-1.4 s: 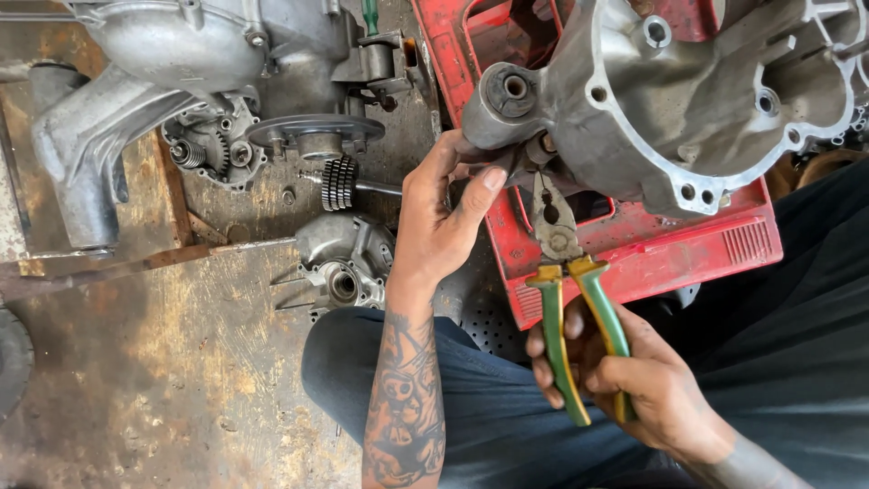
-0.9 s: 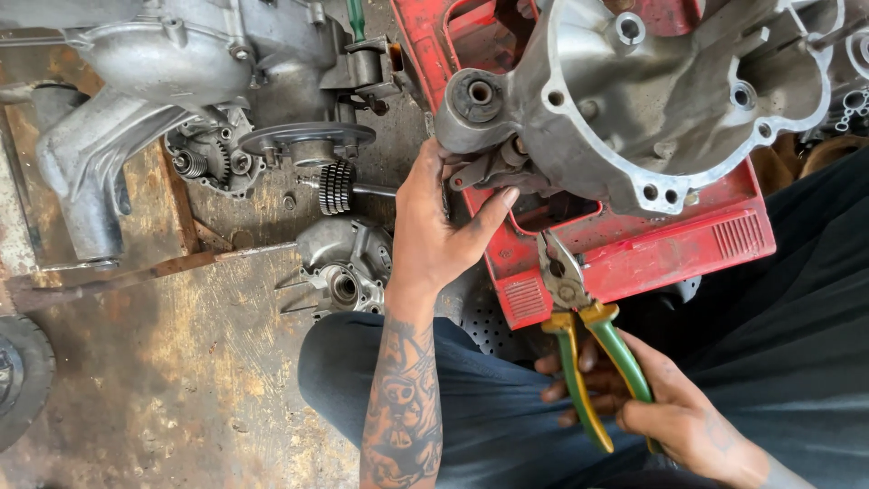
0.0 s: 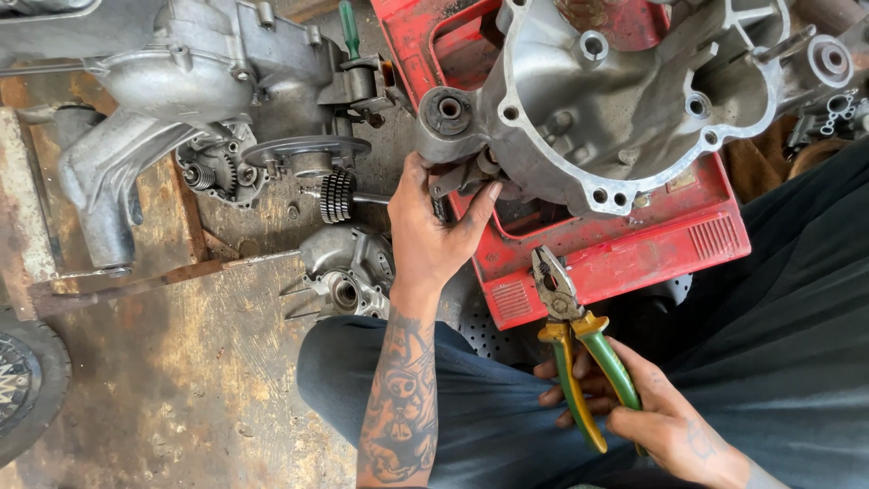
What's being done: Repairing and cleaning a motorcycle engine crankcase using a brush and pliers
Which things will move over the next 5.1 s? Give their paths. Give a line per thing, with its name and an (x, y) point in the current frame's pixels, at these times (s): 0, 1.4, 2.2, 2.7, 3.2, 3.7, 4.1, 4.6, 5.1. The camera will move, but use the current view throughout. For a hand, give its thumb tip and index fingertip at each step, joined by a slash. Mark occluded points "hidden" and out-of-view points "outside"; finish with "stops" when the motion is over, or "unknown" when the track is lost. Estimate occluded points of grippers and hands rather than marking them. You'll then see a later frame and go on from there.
pliers with green and yellow handles: (574, 336) (646, 276) (649, 261) (639, 258) (635, 257) (633, 258) (631, 257) (628, 251) (626, 250)
small dark metal lever: (458, 177) (411, 155) (408, 136) (409, 139) (396, 161) (396, 164) (401, 156) (409, 150) (394, 155)
left hand: (494, 191)/(456, 150) (441, 180)/(381, 143) (433, 159)/(408, 144) (420, 173)/(397, 144) (404, 164)/(391, 158) (403, 171)/(385, 164) (417, 168)/(369, 149) (438, 165)/(390, 131) (415, 164)/(381, 139)
right hand: (623, 430)/(562, 340) (672, 357)/(638, 307) (671, 339)/(642, 292) (660, 334)/(632, 288) (660, 334)/(630, 288) (659, 335)/(631, 290) (660, 334)/(631, 290) (657, 327)/(629, 283) (656, 325)/(626, 281)

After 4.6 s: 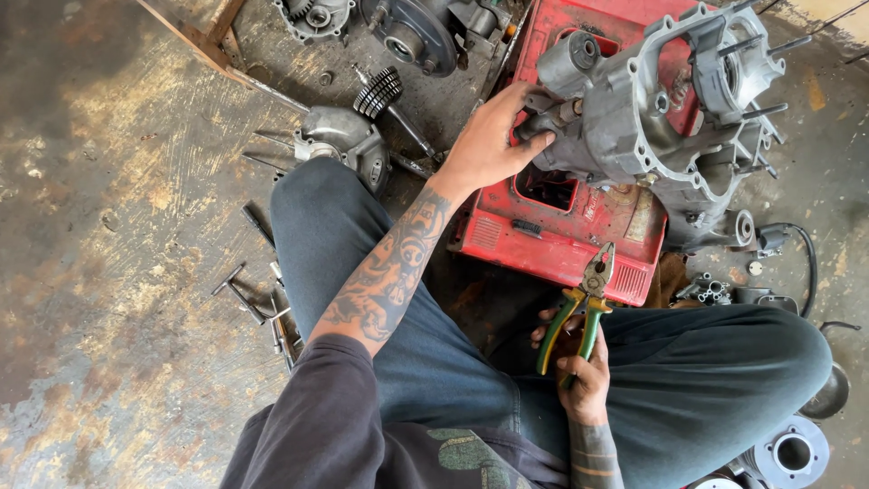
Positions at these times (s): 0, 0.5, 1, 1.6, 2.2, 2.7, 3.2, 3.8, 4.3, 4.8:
small dark metal lever: (542, 114) (540, 104) (540, 96) (543, 95) (541, 97) (532, 97) stops
left hand: (545, 141)/(547, 91) (546, 122)/(545, 88) (544, 114)/(540, 71) (536, 83)/(548, 73) (545, 106)/(541, 107) (549, 75)/(529, 101) (551, 76)/(532, 101) (547, 98)/(539, 99) (543, 113)/(531, 100) (534, 110)/(533, 103)

